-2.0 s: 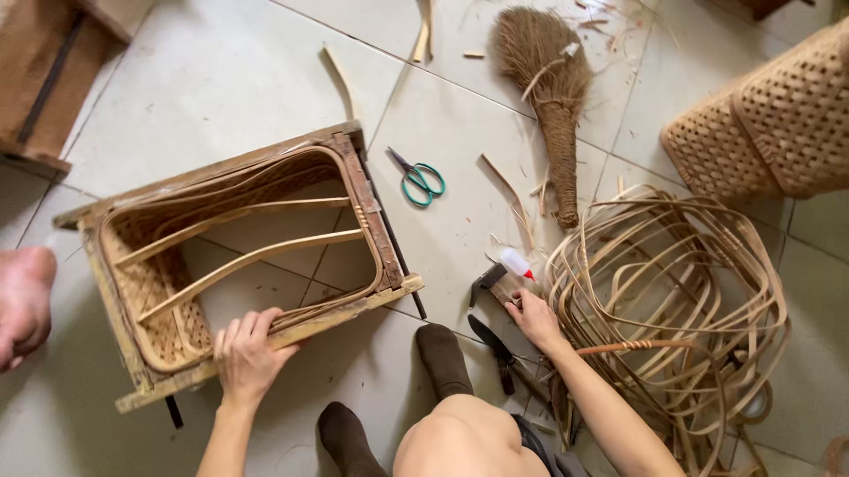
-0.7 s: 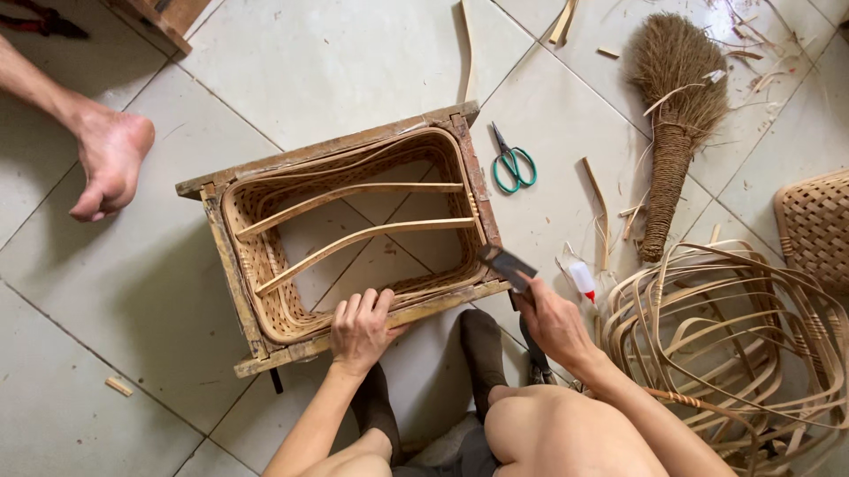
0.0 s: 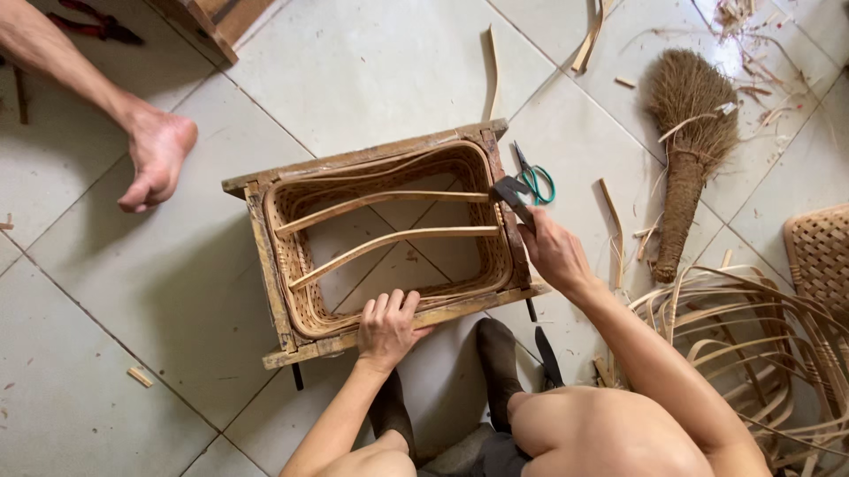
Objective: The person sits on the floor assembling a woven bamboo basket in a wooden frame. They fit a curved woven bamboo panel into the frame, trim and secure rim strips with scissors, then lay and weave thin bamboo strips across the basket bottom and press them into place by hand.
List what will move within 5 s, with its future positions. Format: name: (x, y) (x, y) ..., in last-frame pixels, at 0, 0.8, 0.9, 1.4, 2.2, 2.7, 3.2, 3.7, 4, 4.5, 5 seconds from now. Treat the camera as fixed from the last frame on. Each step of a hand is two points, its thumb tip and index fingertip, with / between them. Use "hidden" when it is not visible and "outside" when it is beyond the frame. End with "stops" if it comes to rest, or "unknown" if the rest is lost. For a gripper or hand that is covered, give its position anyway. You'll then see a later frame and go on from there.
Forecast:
hammer with wooden handle: (527, 219) (564, 291) (550, 272) stops
curved pale bamboo strip: (494, 73) (494, 73) (494, 73) (494, 73) (537, 93) (612, 225) (645, 197) (467, 249) (467, 258) (472, 257) (467, 271)
flat pale bamboo strip: (585, 42) (585, 42) (585, 42) (587, 58) (545, 100) (597, 249) stops
brown bamboo strip: (596, 30) (596, 30) (596, 30) (599, 37) (538, 79) (606, 196) stops
left hand: (430, 331)/(412, 297) (406, 349)/(390, 313) (377, 326)/(358, 292) (304, 277)/(275, 244) (403, 354)/(388, 317) (433, 338)/(418, 304) (442, 345)/(431, 313) (443, 358)/(430, 328) (451, 360)/(427, 331) (401, 198)/(397, 185) (400, 192)/(398, 187)
right hand: (521, 223)/(527, 209) (547, 251)/(561, 230) (559, 196)/(579, 177) (570, 87)/(592, 89) (548, 141)/(550, 150) (633, 246)/(641, 243) (720, 155)/(716, 152) (441, 173)/(436, 183) (436, 180)/(436, 190) (429, 182)/(440, 188) (424, 198)/(429, 197)

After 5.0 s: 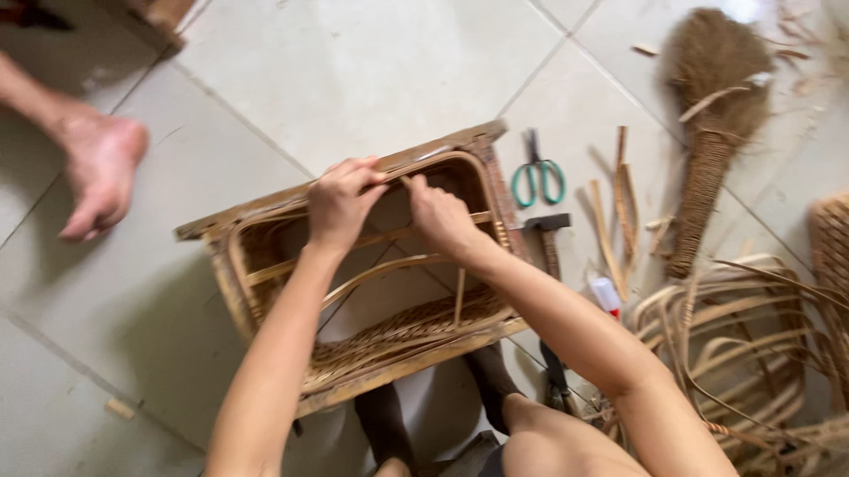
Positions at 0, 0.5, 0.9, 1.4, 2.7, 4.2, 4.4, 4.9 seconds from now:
curved pale bamboo strip: (462, 272) (450, 228) stops
flat pale bamboo strip: (605, 238) (602, 239) (551, 219) (417, 270) (416, 270) (397, 249) stops
brown bamboo strip: (620, 183) (620, 183) (620, 183) (620, 183) (620, 183) (371, 261) (381, 265) (377, 273)
left hand: (384, 182)/(380, 177) (415, 374)/(395, 345) (413, 367)/(397, 341) (419, 361)/(396, 347) (355, 184)/(351, 178) (335, 189)/(330, 180) (333, 187)/(328, 178) (328, 184)/(327, 181)
right hand: (410, 190)/(416, 187) (578, 183)/(593, 176) (558, 100)/(544, 106) (403, 175)/(398, 182) (374, 200)/(379, 194) (361, 192)/(359, 194) (360, 198)/(366, 197) (349, 211)/(359, 194)

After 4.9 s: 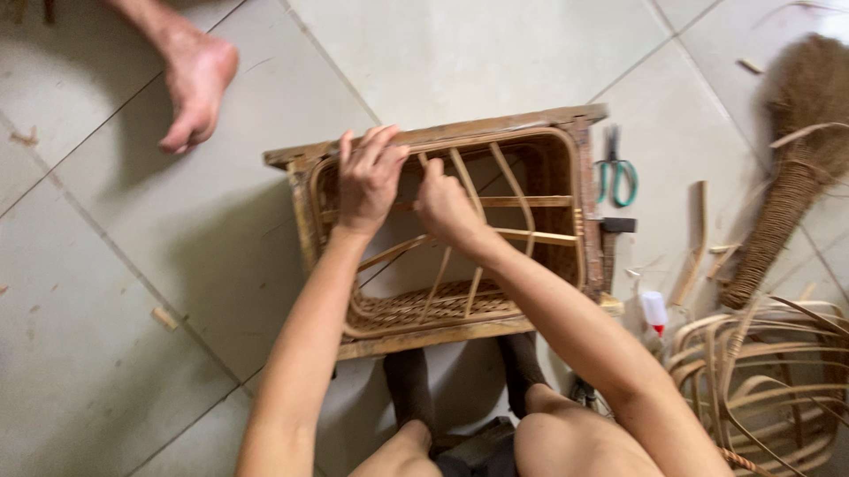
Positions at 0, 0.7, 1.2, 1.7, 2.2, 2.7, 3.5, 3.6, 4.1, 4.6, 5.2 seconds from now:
hammer with wooden handle: (610, 265) (610, 265) (610, 265) (610, 265) (610, 265) (610, 265) (464, 169) (376, 150) (376, 156) (486, 147) (633, 184)
brown bamboo strip: (447, 249) (456, 217) stops
bent bamboo strip: (698, 245) (690, 240) (482, 229) (436, 246) (433, 251) (425, 225) stops
left hand: (402, 153)/(402, 150) (366, 168)/(361, 164) (386, 156)/(382, 152) (395, 154)/(391, 148) (389, 156)/(387, 150) (333, 275)/(308, 240) (355, 268)/(333, 241) (356, 268)/(335, 240) (358, 271)/(335, 242) (356, 272)/(333, 246) (348, 284)/(327, 260)
right hand: (417, 184)/(430, 170) (692, 187)/(702, 186) (480, 123)/(461, 124) (416, 165)/(421, 166) (405, 185)/(415, 170) (605, 234)/(626, 218) (492, 182)/(490, 147) (442, 170)/(430, 123) (427, 166)/(403, 125) (518, 171)/(504, 125) (623, 204)/(637, 160)

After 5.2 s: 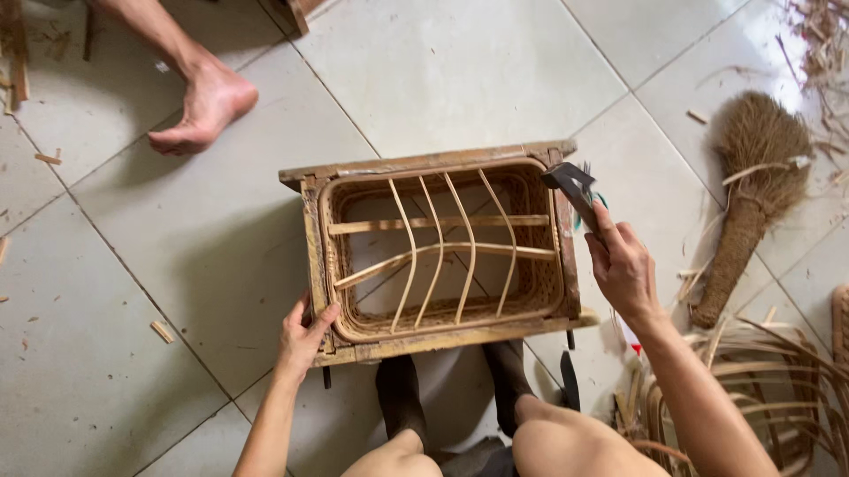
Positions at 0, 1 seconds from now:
hammer with wooden handle: (588, 215) (566, 348)
left hand: (335, 307)/(317, 284) (331, 323)/(320, 303)
right hand: (590, 237)/(600, 199) (582, 371)/(579, 341)

